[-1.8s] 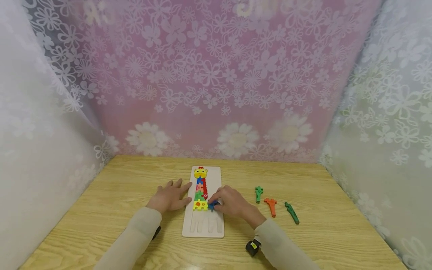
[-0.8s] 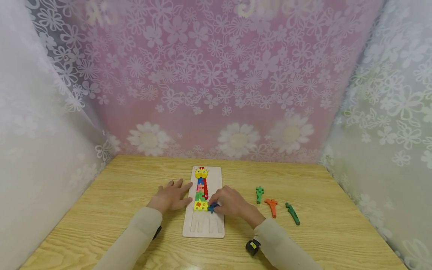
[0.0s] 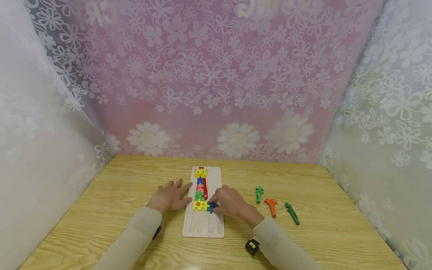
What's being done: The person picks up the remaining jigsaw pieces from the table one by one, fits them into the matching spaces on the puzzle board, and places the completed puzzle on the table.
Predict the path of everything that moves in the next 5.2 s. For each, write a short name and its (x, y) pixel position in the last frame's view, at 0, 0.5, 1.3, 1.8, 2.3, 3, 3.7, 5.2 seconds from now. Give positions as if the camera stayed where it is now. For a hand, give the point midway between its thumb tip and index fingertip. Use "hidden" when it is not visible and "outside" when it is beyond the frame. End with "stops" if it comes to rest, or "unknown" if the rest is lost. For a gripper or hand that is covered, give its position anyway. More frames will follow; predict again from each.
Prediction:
pink leg puzzle piece: hidden hidden (256, 215) (256, 215) (256, 215) (251, 216) (248, 216) (227, 209)
right hand: (215, 206) (216, 206) (234, 199) (250, 203) (257, 213) (253, 217) (250, 217) (228, 212)

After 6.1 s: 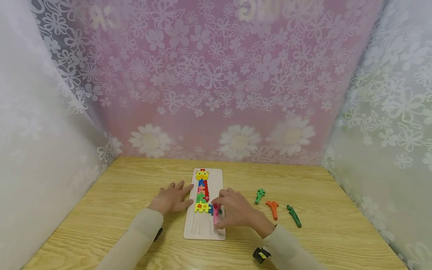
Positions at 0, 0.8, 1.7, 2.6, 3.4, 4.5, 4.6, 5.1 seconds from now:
pink leg puzzle piece: (216, 214) (208, 217) (200, 220) (196, 222) stops
right hand: (217, 215) (209, 218) (201, 223) (198, 224) (197, 224) (198, 222) (198, 222) (201, 217)

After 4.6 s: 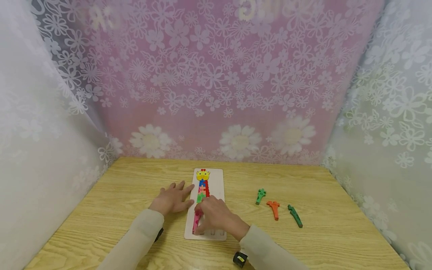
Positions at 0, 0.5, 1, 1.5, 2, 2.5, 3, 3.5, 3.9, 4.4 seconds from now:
light green leg puzzle piece: (261, 196) (261, 196) (261, 196) (261, 196) (261, 196) (260, 196) (258, 196) (245, 189) (240, 189) (235, 192)
right hand: (199, 222) (202, 218) (213, 207) (244, 195) (258, 197) (259, 199) (257, 199) (246, 191) (241, 190) (236, 195)

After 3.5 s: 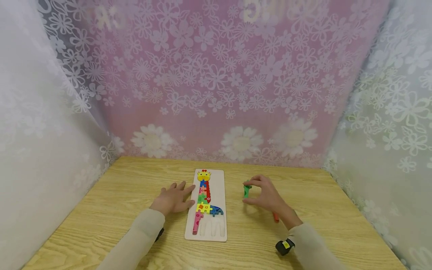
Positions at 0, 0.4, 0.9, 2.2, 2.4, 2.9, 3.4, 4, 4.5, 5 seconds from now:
light green leg puzzle piece: (247, 191) (241, 190) (237, 193) (219, 209) (217, 210) (213, 213) (208, 216) (207, 217) (205, 219) (204, 220)
right hand: (247, 192) (242, 192) (237, 196) (219, 210) (217, 211) (213, 215) (208, 218) (206, 220) (204, 222) (203, 223)

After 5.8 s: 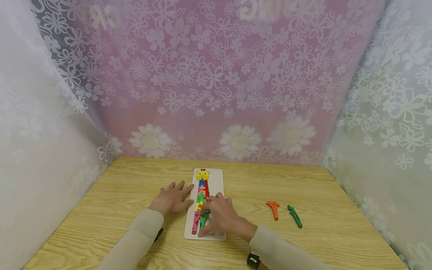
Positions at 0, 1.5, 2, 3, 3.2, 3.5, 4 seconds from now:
right hand: (202, 224) (206, 219) (225, 210) (251, 207) (257, 208) (266, 210) (276, 212)

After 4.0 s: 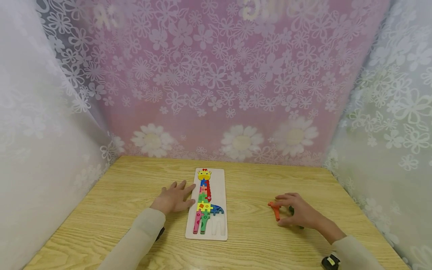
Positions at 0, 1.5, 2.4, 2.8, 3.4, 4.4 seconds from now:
orange leg puzzle piece: (276, 210) (265, 204) (256, 203) (251, 203) (241, 204) (229, 209)
right hand: (278, 213) (265, 205) (257, 204) (251, 204) (241, 205) (228, 211)

